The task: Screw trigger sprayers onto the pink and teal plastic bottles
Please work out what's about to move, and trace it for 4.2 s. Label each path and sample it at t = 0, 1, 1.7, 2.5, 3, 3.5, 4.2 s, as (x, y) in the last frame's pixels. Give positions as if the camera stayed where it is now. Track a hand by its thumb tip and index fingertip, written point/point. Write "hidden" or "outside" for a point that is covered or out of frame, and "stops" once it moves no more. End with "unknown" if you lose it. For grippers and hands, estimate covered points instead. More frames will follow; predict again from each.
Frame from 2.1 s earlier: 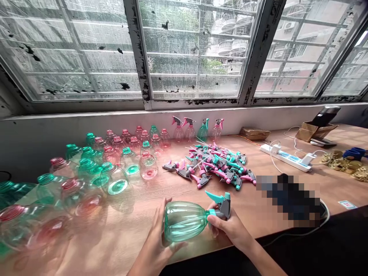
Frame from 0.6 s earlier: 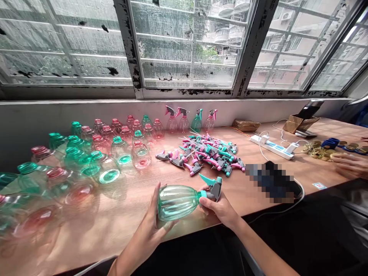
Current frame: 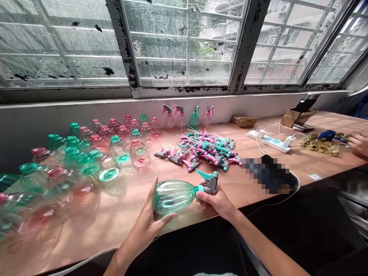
teal plastic bottle with trigger sprayer: (181, 195) (180, 195) (185, 186) (183, 189) (183, 190) (183, 189) (182, 195)
left hand: (173, 210)/(156, 178) (173, 206)/(162, 180) (187, 252)/(200, 240) unknown
right hand: (197, 193)/(199, 189) (194, 196)/(197, 190) (200, 186)/(201, 187) (198, 185)/(200, 186) (198, 186)/(199, 184) (197, 186)/(199, 186) (196, 194)/(199, 190)

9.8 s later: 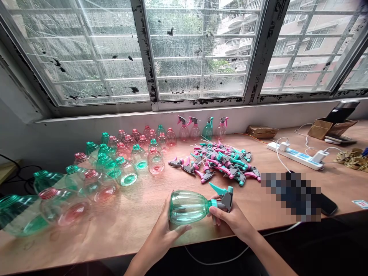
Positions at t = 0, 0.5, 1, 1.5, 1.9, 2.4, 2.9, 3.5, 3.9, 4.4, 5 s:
left hand: (189, 222)/(178, 192) (189, 222)/(177, 190) (188, 221)/(170, 187) (187, 222)/(172, 189) (187, 221)/(171, 187) (187, 221)/(171, 188) (188, 222)/(177, 191) (187, 221)/(171, 188) stops

